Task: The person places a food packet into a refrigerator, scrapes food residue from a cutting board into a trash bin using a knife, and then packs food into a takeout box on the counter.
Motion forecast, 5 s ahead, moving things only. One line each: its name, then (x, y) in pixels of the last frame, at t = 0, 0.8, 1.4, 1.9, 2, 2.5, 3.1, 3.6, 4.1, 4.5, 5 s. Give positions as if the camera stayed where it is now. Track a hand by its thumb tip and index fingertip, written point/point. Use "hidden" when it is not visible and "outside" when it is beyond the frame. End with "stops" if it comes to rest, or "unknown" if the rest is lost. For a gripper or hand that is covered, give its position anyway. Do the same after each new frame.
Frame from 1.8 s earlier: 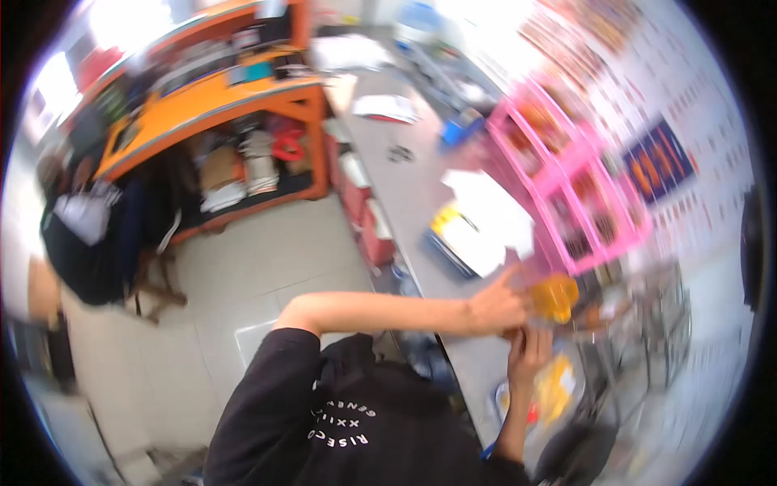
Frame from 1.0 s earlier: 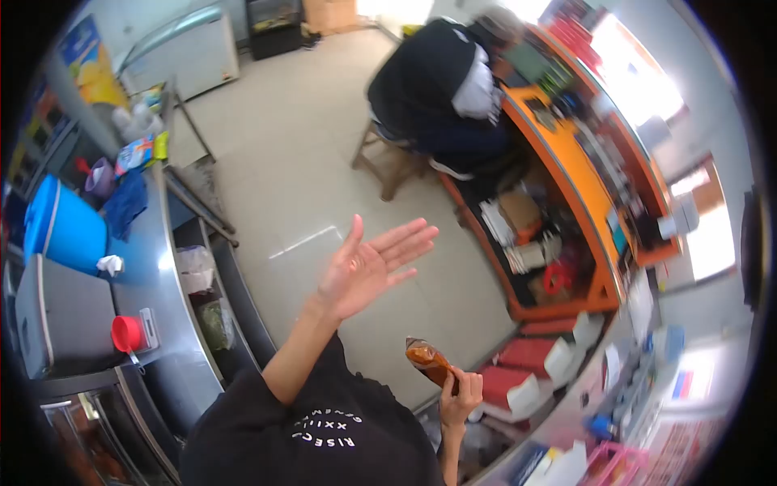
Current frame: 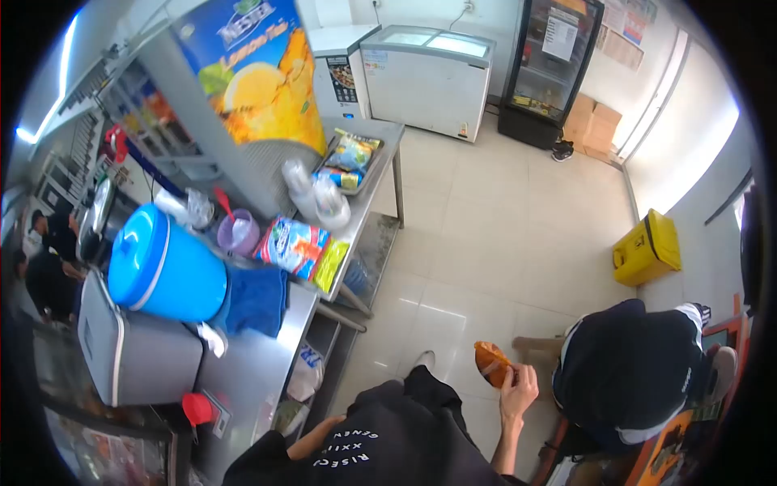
brown sauce packet: (493, 363) (536, 143) (567, 103) (552, 77) (550, 72) (537, 61) (509, 55) (523, 66) (536, 64) (550, 56) (557, 34)
glass refrigerator door: (550, 58) (550, 58) (550, 58) (550, 58) (550, 58) (554, 28) (571, 30) (586, 49) stops
left hand: (348, 413)/(350, 428) (435, 185)/(427, 213) (498, 120)/(492, 125) (527, 32)/(522, 24) (527, 21)/(521, 13) (528, 19)/(523, 15) (536, 29)/(533, 28) (550, 38)/(553, 37) (544, 47)/(545, 48) stops
right hand: (512, 368)/(514, 369) (547, 146)/(549, 146) (571, 107)/(573, 109) (553, 78)/(555, 80) (551, 73)/(553, 75) (539, 61)/(541, 62) (516, 55)/(516, 56) (525, 65)/(527, 66) (541, 64)/(541, 64) (553, 56)/(554, 56) (562, 33)/(562, 33)

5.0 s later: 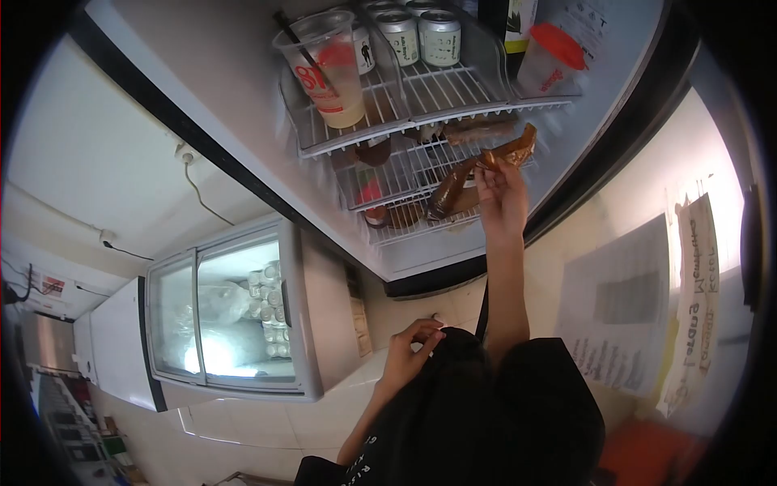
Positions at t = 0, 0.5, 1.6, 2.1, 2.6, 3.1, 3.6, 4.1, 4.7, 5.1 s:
brown sauce packet: (480, 174) (459, 153) (450, 143) (452, 149) (439, 142) (439, 142) (439, 142) (439, 142) hidden hidden
glass refrigerator door: (631, 298) (631, 298) (631, 298) (631, 298) (631, 298) (631, 298) (620, 316) (576, 346) (493, 180) (471, 153)
left hand: (439, 335)/(438, 324) (438, 313)/(437, 305) (442, 301)/(444, 295) (445, 307)/(448, 301) (439, 322)/(441, 318) (395, 374)/(404, 380) (379, 431)/(378, 433) (368, 448)/(357, 457) (362, 437)/(376, 437) (368, 440)/(383, 439)
right hand: (502, 164)/(502, 158) (488, 127)/(491, 128) (440, 86)/(435, 80) (421, 109)/(423, 105) (477, 199)/(487, 196) (439, 377)/(446, 369) (500, 406)/(513, 388) (462, 403)/(468, 393) (392, 344)/(400, 333) (374, 313)/(377, 297)

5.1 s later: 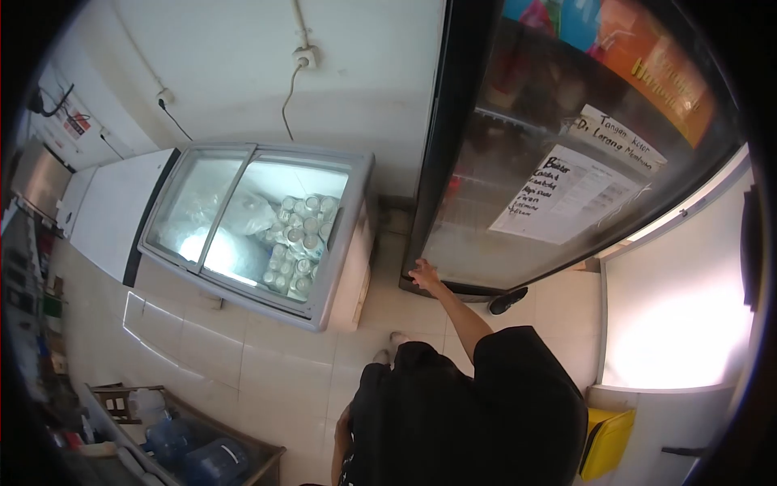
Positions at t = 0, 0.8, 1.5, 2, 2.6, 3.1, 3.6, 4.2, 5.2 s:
left hand: (341, 397)/(353, 403) (395, 431)/(411, 437) outside/(376, 485) (394, 479)/(400, 470) outside outside outside outside unknown
right hand: (409, 274)/(415, 262) (419, 338)/(427, 332) (334, 450)/(330, 441) outside/(304, 481) outside outside outside unknown

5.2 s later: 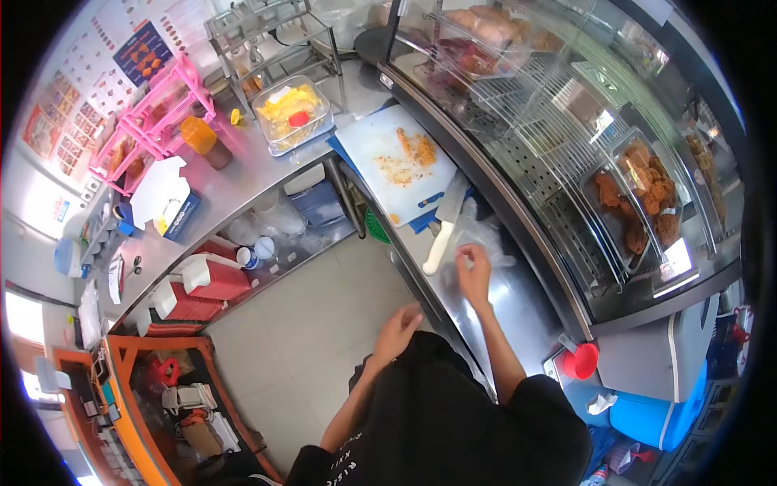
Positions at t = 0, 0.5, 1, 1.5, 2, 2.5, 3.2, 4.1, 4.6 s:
white cutting board: (398, 163) (398, 163) (398, 163) (398, 163) (403, 161) (406, 160) (401, 160) (403, 161) (381, 174)
white-handled chef's knife: (447, 219) (447, 219) (447, 219) (451, 204) (485, 256) (483, 271) (463, 256) (470, 253) (459, 251)
left hand: (420, 318)/(415, 308) (472, 311)/(474, 301) (500, 340)/(507, 328) (420, 218)/(428, 221) (417, 194)/(425, 205) (439, 215)/(415, 203) (402, 212)/(391, 217) (391, 209)/(391, 208) (351, 226)/(356, 223)
right hand: (461, 254)/(461, 252) (471, 269)/(448, 263) (489, 234)/(475, 225) (439, 245)/(461, 237) (494, 312)/(494, 305) (492, 332)/(493, 323) (480, 315)/(482, 306) (486, 320)/(489, 312) (479, 320)/(481, 308)

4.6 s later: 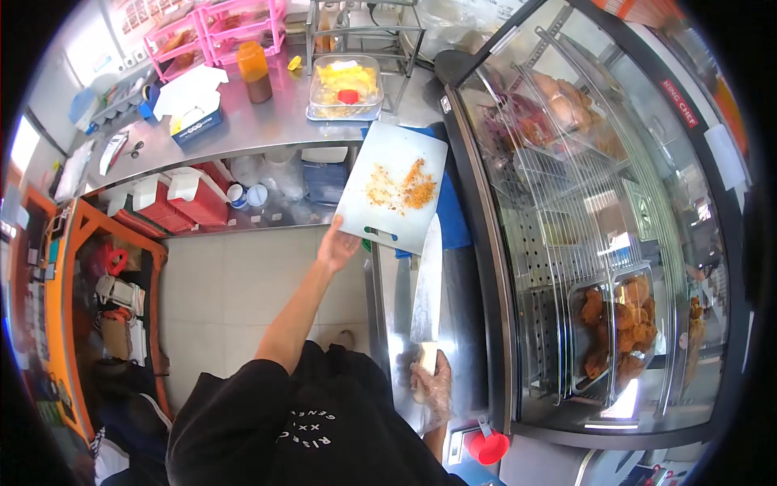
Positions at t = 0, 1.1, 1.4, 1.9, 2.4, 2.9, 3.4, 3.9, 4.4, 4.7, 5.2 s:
white cutting board: (395, 186) (267, 262) (197, 407) outside outside outside hidden hidden hidden hidden hidden
white-handled chef's knife: (427, 294) (393, 255) (240, 310) outside outside outside hidden hidden hidden hidden hidden
left hand: (341, 219)/(347, 219) (246, 312)/(240, 293) (213, 442)/(204, 423) outside outside outside unknown
right hand: (413, 366)/(421, 356) (361, 336)/(369, 320) (274, 385)/(273, 367) outside outside outside unknown

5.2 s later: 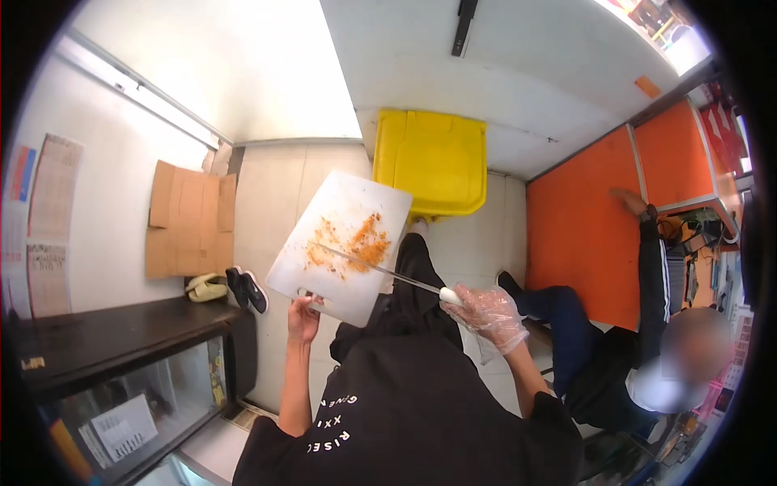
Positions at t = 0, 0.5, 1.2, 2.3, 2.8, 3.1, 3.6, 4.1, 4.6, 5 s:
white cutting board: (341, 247) (335, 234) (374, 179) (390, 152) (392, 156) (387, 154) (384, 150) (380, 160) (310, 224) hidden
white-handled chef's knife: (395, 275) (395, 245) (417, 208) (422, 161) (437, 170) (445, 160) (444, 175) (446, 178) (445, 351) (398, 413)
left hand: (308, 300)/(307, 282) (298, 288)/(296, 267) (350, 206)/(347, 198) (368, 161)/(365, 155) (366, 163)/(363, 159) (365, 160)/(363, 155) (363, 156)/(359, 153) (350, 166)/(347, 162) (276, 237)/(276, 238) (309, 257)/(308, 256)
right hand: (449, 310)/(467, 300) (439, 268)/(458, 258) (471, 223)/(480, 231) (462, 167)/(470, 190) (460, 178)/(470, 199) (470, 173)/(477, 196) (466, 189)/(474, 210) (466, 197)/(472, 215) (428, 361)/(422, 361) (383, 413)/(378, 408)

